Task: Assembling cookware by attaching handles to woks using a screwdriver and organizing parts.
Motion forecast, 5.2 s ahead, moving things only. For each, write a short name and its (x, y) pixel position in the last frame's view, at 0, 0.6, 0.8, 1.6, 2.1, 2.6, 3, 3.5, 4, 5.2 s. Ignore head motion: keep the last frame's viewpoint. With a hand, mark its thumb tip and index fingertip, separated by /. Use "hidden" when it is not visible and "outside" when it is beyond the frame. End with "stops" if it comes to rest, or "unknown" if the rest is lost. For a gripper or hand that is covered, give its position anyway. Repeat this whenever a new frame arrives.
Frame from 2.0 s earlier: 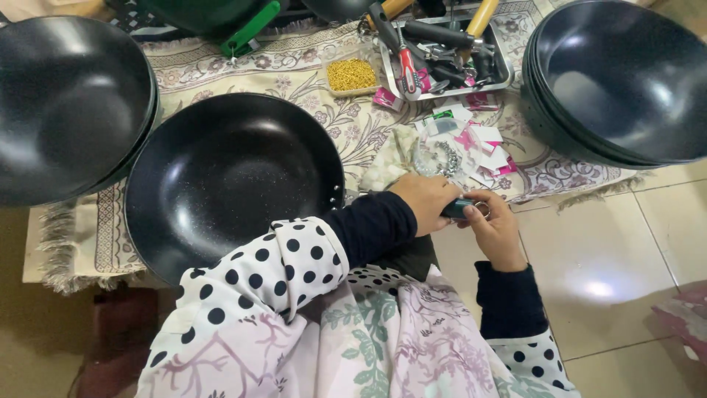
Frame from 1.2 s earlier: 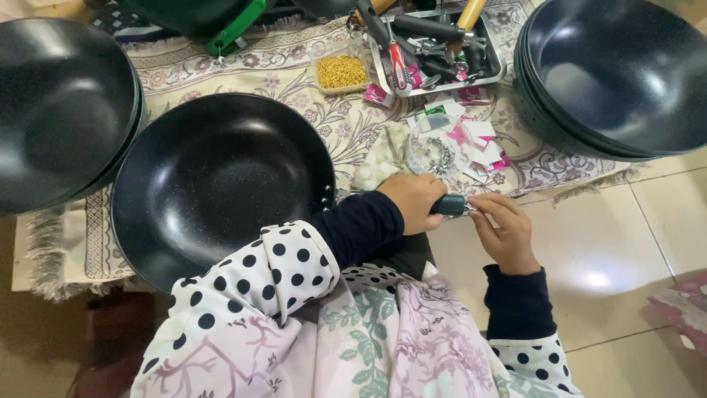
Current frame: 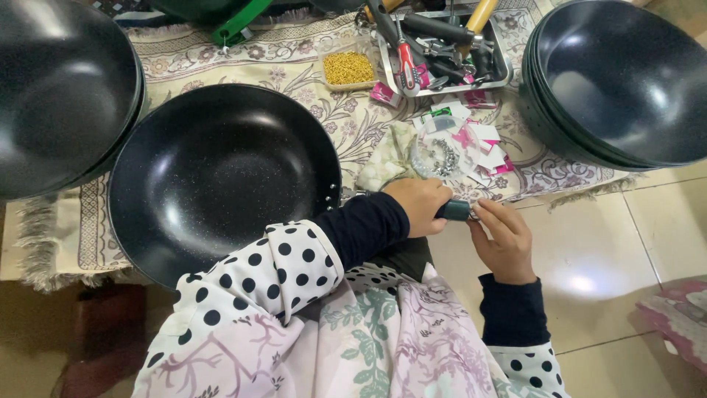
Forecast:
metal hanging ring screw: (475, 211) (474, 213) (475, 213) (470, 214) (469, 216) (469, 215) (470, 217) (467, 216) (472, 200) (465, 169)
left hand: (444, 223)/(442, 199) (443, 224)/(442, 199) (444, 225)/(442, 201) (440, 227)/(440, 199) (439, 226)/(441, 198) (439, 227)/(440, 200) (439, 226)/(439, 202) (439, 225)/(440, 200) (444, 214)/(443, 190) (437, 184)/(438, 160)
right hand: (468, 217)/(473, 208) (477, 208)/(472, 203) (476, 206)/(475, 201) (465, 217)/(466, 208) (464, 218)/(466, 209) (470, 208)/(462, 218) (459, 223)/(470, 208) (462, 219)/(465, 209) (480, 195)/(481, 187) (464, 169)/(459, 164)

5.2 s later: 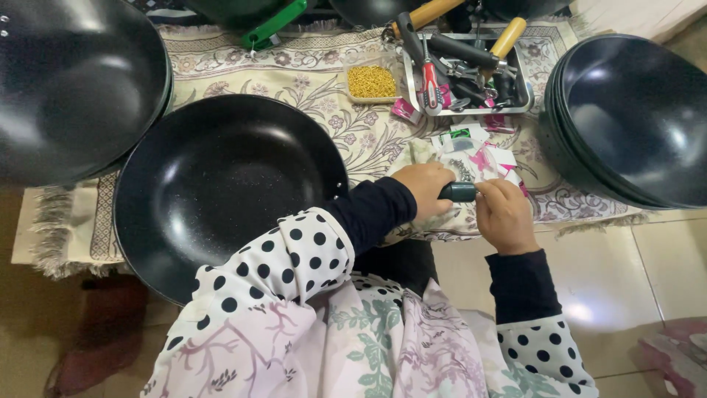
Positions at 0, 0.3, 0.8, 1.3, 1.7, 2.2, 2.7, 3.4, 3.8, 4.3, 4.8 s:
metal hanging ring screw: (479, 192) (479, 184) (483, 188) (491, 196) (493, 202) (495, 209) (493, 208) (493, 208) (489, 206) stops
left hand: (451, 204)/(453, 181) (401, 211)/(414, 176) (403, 206)/(404, 181) (407, 210)/(409, 188) (405, 214)/(409, 189) (405, 219)/(405, 197) stops
right hand: (479, 192)/(475, 187) (479, 184)/(475, 179) (487, 182)/(476, 174) (494, 183)/(484, 181) (482, 211)/(488, 191) (487, 220)/(489, 195) (493, 195)/(486, 198) (485, 217)/(491, 195) (483, 211)/(485, 198) (491, 203)/(486, 195) (491, 196)/(482, 194)

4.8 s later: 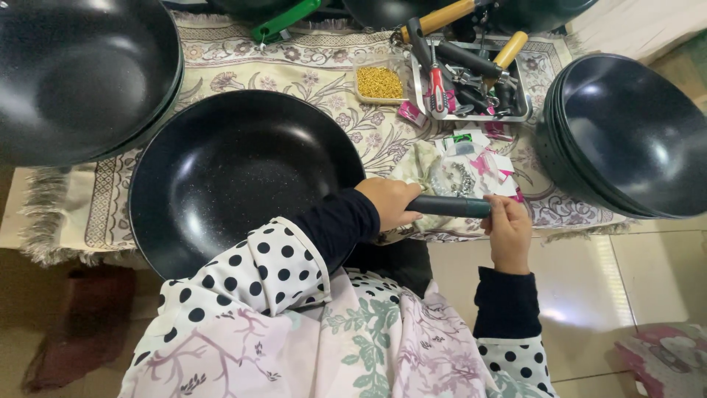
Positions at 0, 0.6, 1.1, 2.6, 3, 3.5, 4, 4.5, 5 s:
left hand: (419, 217)/(415, 194) (418, 215)/(413, 193) (417, 217)/(413, 195) (417, 220)/(411, 199) (417, 218)/(414, 196) (389, 221)/(394, 187) (392, 215)/(391, 192) (393, 210)/(389, 193) (394, 208)/(390, 192)
right hand: (498, 199)/(489, 197) (488, 212)/(490, 202) (500, 209)/(493, 202) (492, 218)/(492, 204) (490, 217)/(494, 203) (495, 212)/(499, 201) (494, 212)/(495, 202) (496, 211)/(496, 203) (497, 206)/(494, 201)

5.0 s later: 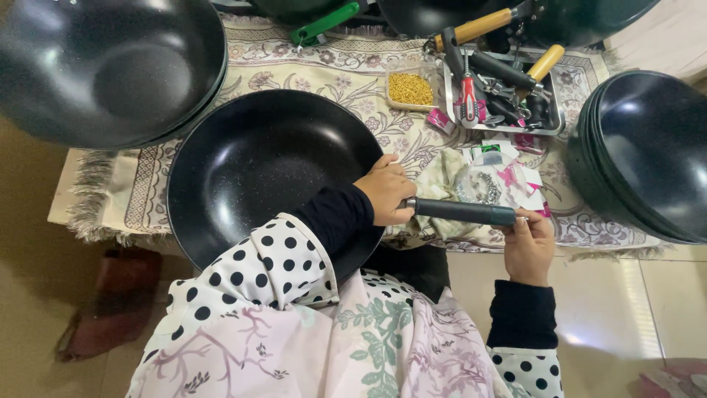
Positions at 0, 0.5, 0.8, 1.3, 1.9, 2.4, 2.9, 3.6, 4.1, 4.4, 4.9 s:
left hand: (415, 212)/(412, 196) (414, 212)/(412, 197) (414, 213)/(413, 197) (416, 214)/(412, 199) (415, 215)/(412, 199) (415, 214)/(410, 199) (415, 214)/(409, 199) (411, 215)/(411, 197) (449, 227)/(455, 199) (449, 227)/(448, 200) (490, 235)/(496, 209)
right hand: (521, 218)/(518, 212) (526, 221)/(524, 210) (526, 223)/(522, 211) (527, 219)/(521, 213) (529, 216)/(518, 213) (533, 217)/(519, 226) (528, 214)/(514, 234) (512, 224)/(516, 212) stops

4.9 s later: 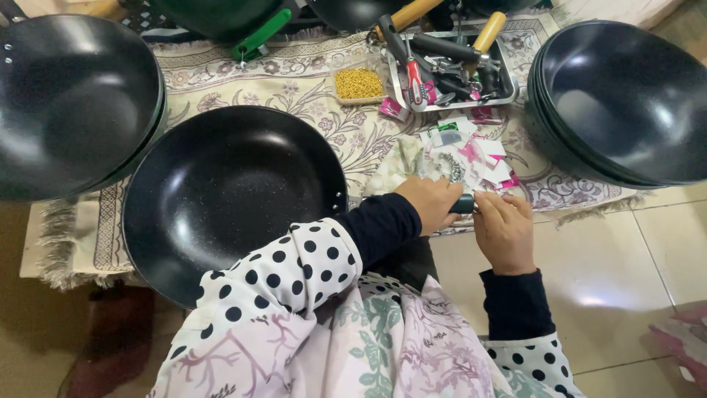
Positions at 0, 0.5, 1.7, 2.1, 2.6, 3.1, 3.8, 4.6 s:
metal hanging ring screw: (477, 205) (472, 208) (474, 213) hidden hidden hidden (460, 154) (460, 154)
left hand: (456, 218)/(456, 191) (453, 218)/(451, 195) (457, 223)/(454, 197) (450, 224)/(448, 198) (384, 223)/(380, 198) (387, 226)/(382, 200) (380, 197)/(370, 178) (379, 192)/(369, 173)
right hand: (476, 207)/(476, 193) (468, 211)/(469, 197) (477, 199)/(472, 220) (477, 200)/(474, 222) (475, 199)/(467, 220) (478, 200)/(471, 231) (468, 195)/(477, 176) (454, 181)/(470, 169)

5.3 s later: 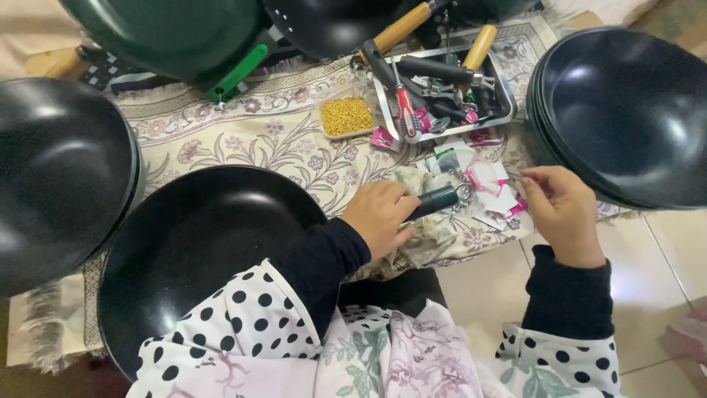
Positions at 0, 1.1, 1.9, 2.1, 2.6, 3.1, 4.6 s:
pink and white paper tag: hidden hidden (508, 200) (509, 201) (523, 199) (485, 236) (306, 160)
left hand: (414, 231)/(412, 207) (469, 252)/(464, 249) (461, 259)/(458, 255) (456, 265)/(455, 255) (448, 273)/(450, 257) (458, 257)/(462, 228) (302, 153)/(301, 147)
right hand: (528, 180)/(523, 175) (485, 188)/(490, 182) (518, 197)/(514, 188) (515, 197)/(515, 194) (528, 206)/(532, 205) (496, 239)/(501, 234) (356, 117)/(360, 115)

